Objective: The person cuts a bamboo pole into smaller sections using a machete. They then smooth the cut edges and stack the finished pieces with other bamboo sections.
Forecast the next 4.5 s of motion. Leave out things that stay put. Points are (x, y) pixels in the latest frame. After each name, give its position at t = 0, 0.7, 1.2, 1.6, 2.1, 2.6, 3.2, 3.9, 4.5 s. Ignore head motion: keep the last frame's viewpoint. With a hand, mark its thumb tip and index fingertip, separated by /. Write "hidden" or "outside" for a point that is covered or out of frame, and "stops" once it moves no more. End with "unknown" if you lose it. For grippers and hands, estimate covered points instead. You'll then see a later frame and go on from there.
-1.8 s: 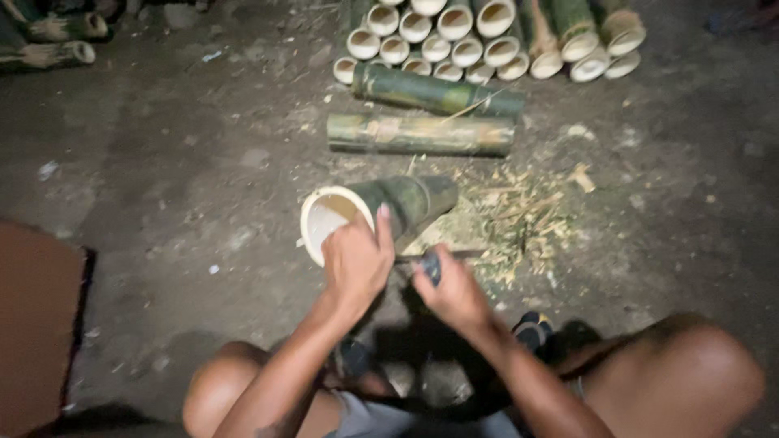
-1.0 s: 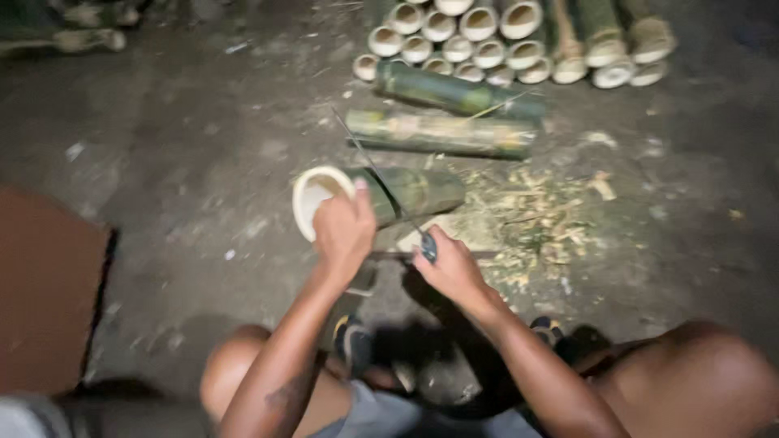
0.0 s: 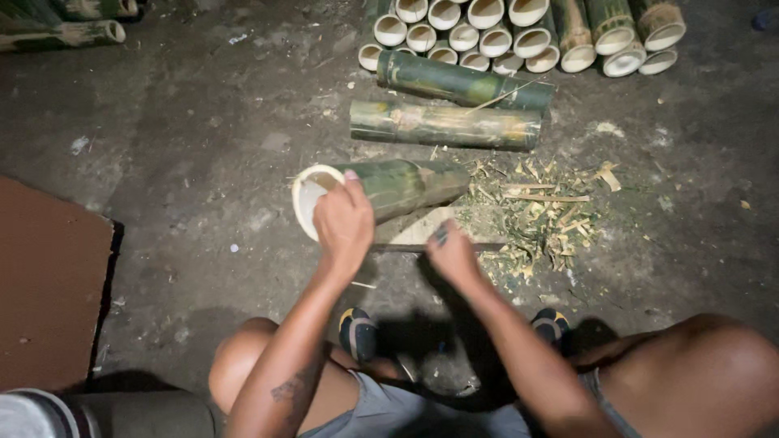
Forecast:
machete with dark handle: (420, 195) (389, 198) (421, 188) (412, 197) (427, 197) (455, 223) (408, 194) (412, 186) (389, 192)
left hand: (351, 173)/(357, 201) (337, 167)/(345, 195) (322, 166)/(330, 189) (322, 163)/(333, 187) (322, 161)/(331, 185) (333, 170)/(330, 192) (394, 199)/(381, 217) (365, 180)/(354, 207) (355, 170)/(352, 199)
right hand: (433, 240)/(444, 232) (419, 241)/(428, 234) (428, 234)/(437, 228) (417, 239)/(427, 231) (432, 239)/(444, 231) (463, 270)/(476, 263) (433, 240)/(440, 235) (430, 229)/(437, 218) (420, 240)/(425, 230)

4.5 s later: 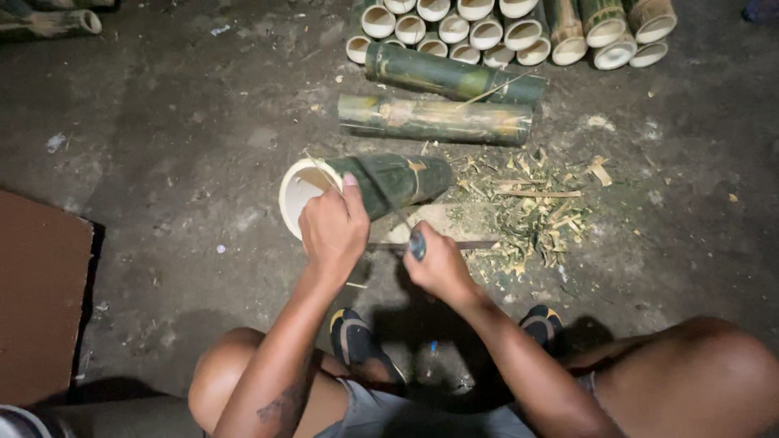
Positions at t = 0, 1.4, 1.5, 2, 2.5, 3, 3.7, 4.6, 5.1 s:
wide green bamboo section: (369, 186) (366, 185) (367, 194) (361, 191) (365, 179) (392, 202) (385, 204) (388, 192) (383, 196)
machete with dark handle: (385, 198) (406, 197) (414, 186) (416, 206) (423, 206) (414, 214) (430, 188) (422, 258) (447, 226)
left hand: (348, 177)/(346, 206) (331, 169)/(336, 197) (327, 168)/(333, 198) (317, 166)/(325, 193) (342, 165)/(335, 194) (369, 191)/(361, 219) (356, 194)/(351, 218) (337, 169)/(340, 203) (346, 174)/(346, 205)
right hand: (416, 247)/(421, 237) (415, 244)/(420, 233) (420, 240)/(426, 233) (429, 253)/(435, 244) (440, 263)/(449, 254) (437, 274)/(447, 266) (443, 253)/(448, 245) (453, 297)/(462, 285) (461, 291)/(469, 278)

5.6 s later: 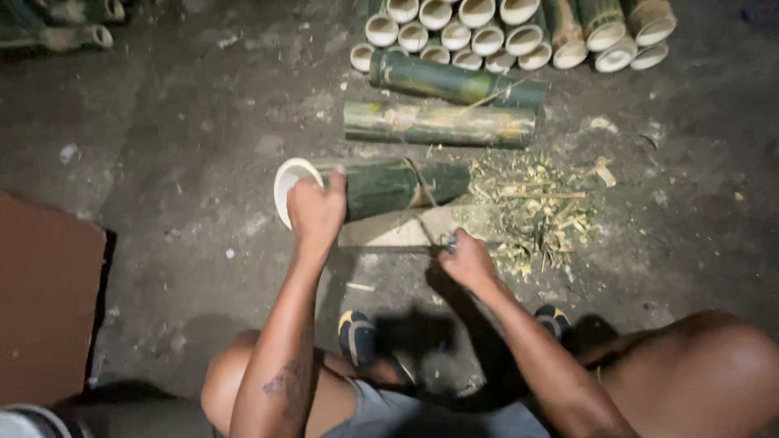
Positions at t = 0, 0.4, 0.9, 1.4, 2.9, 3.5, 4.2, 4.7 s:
wide green bamboo section: (372, 187) (370, 198) (364, 198) (362, 195) (390, 192) (387, 190) (377, 181) (382, 182)
machete with dark handle: (432, 201) (436, 193) (403, 185) (399, 203) (406, 200) (459, 191) (388, 178) (425, 184)
left hand: (345, 169)/(327, 196) (351, 181)/(333, 208) (340, 172)/(331, 202) (335, 173)/(330, 206) (393, 214)/(367, 231) (382, 212)/(362, 227) (366, 191)/(346, 213) (363, 188)/(349, 203)
right hand: (444, 253)/(451, 244) (434, 237)/(439, 229) (417, 243)/(424, 234) (422, 253)/(429, 241) (433, 244)/(444, 235) (451, 228)/(457, 227) (421, 234)/(430, 226) (436, 232)/(441, 220)

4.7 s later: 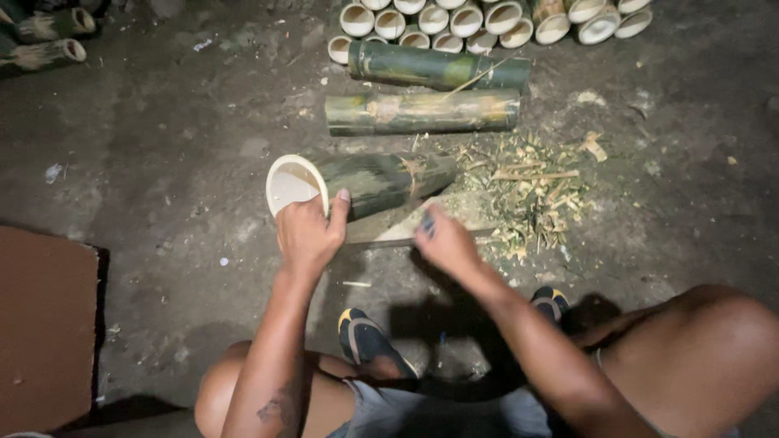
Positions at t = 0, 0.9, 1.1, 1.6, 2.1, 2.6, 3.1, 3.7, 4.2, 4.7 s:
wide green bamboo section: (363, 185) (361, 184) (360, 191) (352, 189) (362, 186) (357, 178) (360, 204) (352, 197) stops
machete with dark handle: (410, 183) (411, 180) (415, 180) (373, 188) (409, 195) (437, 202) (408, 172) (398, 188) (376, 184) (367, 210)
left hand: (343, 193)/(331, 208) (339, 185)/(328, 208) (343, 183)/(332, 207) (324, 175)/(315, 196) (344, 185)/(331, 208) (333, 178)/(315, 193) (353, 219)/(345, 239) (338, 203)/(336, 222) (333, 199)/(333, 216) (332, 195)/(333, 214)
right hand: (424, 230)/(429, 218) (419, 227)/(427, 219) (433, 231)/(441, 222) (410, 232)/(417, 218) (427, 239)/(436, 233) (447, 249)/(457, 232) (427, 240)/(434, 217) (414, 250)/(419, 229) (422, 245)/(422, 221) (411, 260)/(413, 237)

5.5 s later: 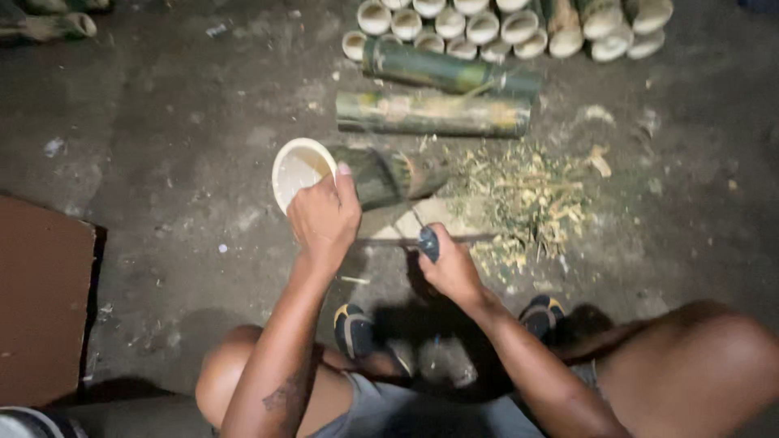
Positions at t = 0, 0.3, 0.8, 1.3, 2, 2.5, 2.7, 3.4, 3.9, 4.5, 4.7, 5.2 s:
wide green bamboo section: (363, 179) (350, 206) (376, 188) (377, 184) (372, 186) (372, 189) (366, 186) (364, 190) (389, 186) (383, 189) (377, 188) (378, 182)
machete with dark handle: (404, 198) (447, 213) (393, 201) (392, 194) (414, 180) (382, 200) (426, 173) (419, 210) (418, 194) (431, 182) (419, 191) (414, 193)
left hand: (343, 174)/(343, 195) (306, 165)/(302, 199) (357, 186)/(352, 205) (359, 190)/(356, 209) (350, 181)/(348, 201) (339, 178)/(343, 199) (336, 177)/(342, 204) (329, 173)/(327, 199) (374, 185)/(366, 208) (361, 181)/(356, 211) (357, 176)/(353, 203) (359, 182)/(354, 201)
right hand: (430, 252)/(434, 231) (458, 256)/(465, 241) (426, 256)/(430, 232) (421, 246)/(425, 222) (434, 243)/(437, 219) (421, 254)/(425, 232) (437, 239)/(441, 221) (443, 262)/(450, 244) (436, 262)/(443, 239) (434, 245)/(441, 225) (434, 247)/(439, 225) (441, 254)/(444, 234)

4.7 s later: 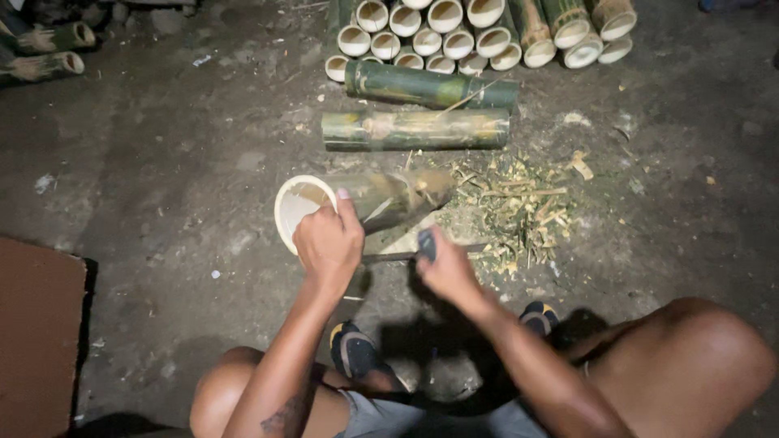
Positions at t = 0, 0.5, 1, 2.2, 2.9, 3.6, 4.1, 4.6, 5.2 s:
wide green bamboo section: (365, 203) (366, 197) (367, 201) (368, 198) (486, 164) (575, 157) (547, 156) stops
machete with dark handle: (408, 203) (404, 206) (368, 202) (387, 191) (557, 178) (596, 181) (513, 204) (390, 158) (390, 147)
left hand: (345, 193)/(343, 219) (348, 198)/(344, 217) (343, 197)/(337, 220) (348, 203)/(332, 217) (428, 177)/(434, 176) (545, 227)/(545, 235) (455, 206)/(461, 199) (352, 174)/(350, 173) (333, 158)/(335, 163)
right hand: (426, 258)/(429, 236) (433, 264)/(435, 244) (421, 262)/(423, 239) (433, 257)/(434, 236) (528, 222)/(537, 216) (570, 222)/(581, 224) (498, 216)/(507, 211) (400, 197)/(405, 189) (394, 187)/(400, 181)

